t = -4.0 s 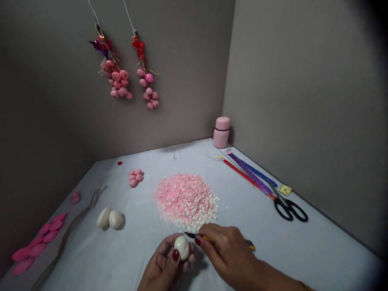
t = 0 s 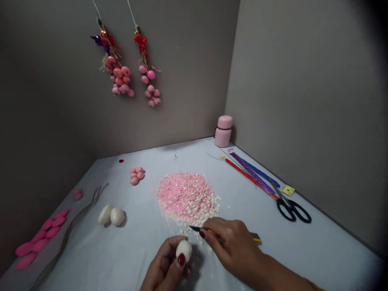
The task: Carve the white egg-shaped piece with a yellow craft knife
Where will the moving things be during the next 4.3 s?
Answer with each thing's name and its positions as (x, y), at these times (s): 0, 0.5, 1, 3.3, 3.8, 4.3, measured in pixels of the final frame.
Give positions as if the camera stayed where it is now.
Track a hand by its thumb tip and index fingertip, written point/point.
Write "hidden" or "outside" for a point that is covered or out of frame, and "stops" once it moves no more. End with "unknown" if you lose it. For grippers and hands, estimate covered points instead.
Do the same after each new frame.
yellow craft knife: (222, 234) (217, 249) (220, 237) (220, 246) stops
right hand: (204, 231)/(209, 247) (199, 250)/(204, 263) (203, 232)/(208, 247) (202, 243)/(208, 258) (199, 250)/(204, 265) (200, 247)/(205, 260)

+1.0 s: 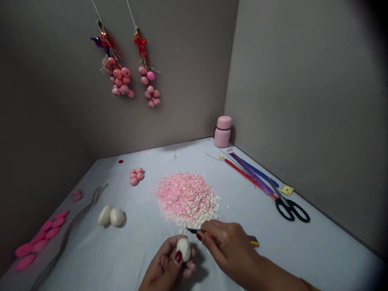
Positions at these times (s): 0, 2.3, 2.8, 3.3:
yellow craft knife: (219, 237) (219, 245) stops
right hand: (203, 232)/(207, 247) (201, 242)/(207, 258) (198, 250)/(203, 264) (200, 246)/(204, 260)

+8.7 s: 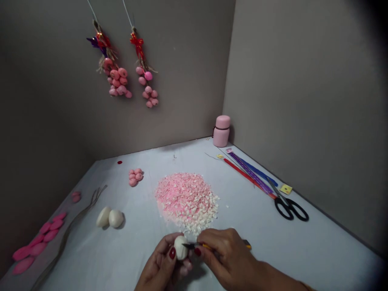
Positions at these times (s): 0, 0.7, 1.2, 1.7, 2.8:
white egg-shaped piece: (181, 247) (177, 248) (180, 249) (147, 221) (160, 238)
left hand: (178, 248)/(182, 235) (174, 242)/(179, 241) (181, 256)/(183, 240) (152, 225)/(152, 217) (163, 241)/(164, 238)
right hand: (199, 245)/(203, 260) (198, 236)/(206, 253) (197, 250)/(201, 264) (200, 237)/(204, 250) (197, 237)/(204, 252)

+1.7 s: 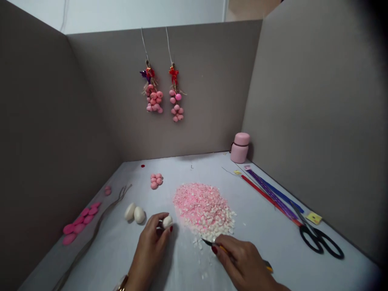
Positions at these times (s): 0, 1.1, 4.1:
white egg-shaped piece: (167, 222) (178, 240) (203, 242)
yellow craft knife: (234, 254) (233, 256) (242, 245)
left hand: (171, 227)/(171, 220) (181, 244)/(181, 241) (202, 241)/(202, 235)
right hand: (216, 247)/(220, 262) (214, 246)/(220, 264) (225, 234)/(228, 251)

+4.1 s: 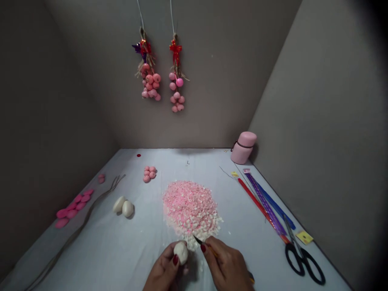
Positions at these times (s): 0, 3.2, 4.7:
white egg-shaped piece: (181, 253) (189, 265) (190, 268)
yellow craft knife: (219, 257) (222, 277) (223, 278)
left hand: (178, 254)/(181, 243) (186, 265)/(191, 257) (188, 271)/(190, 263)
right hand: (205, 244)/(206, 259) (204, 272)/(207, 282) (206, 271)/(208, 284)

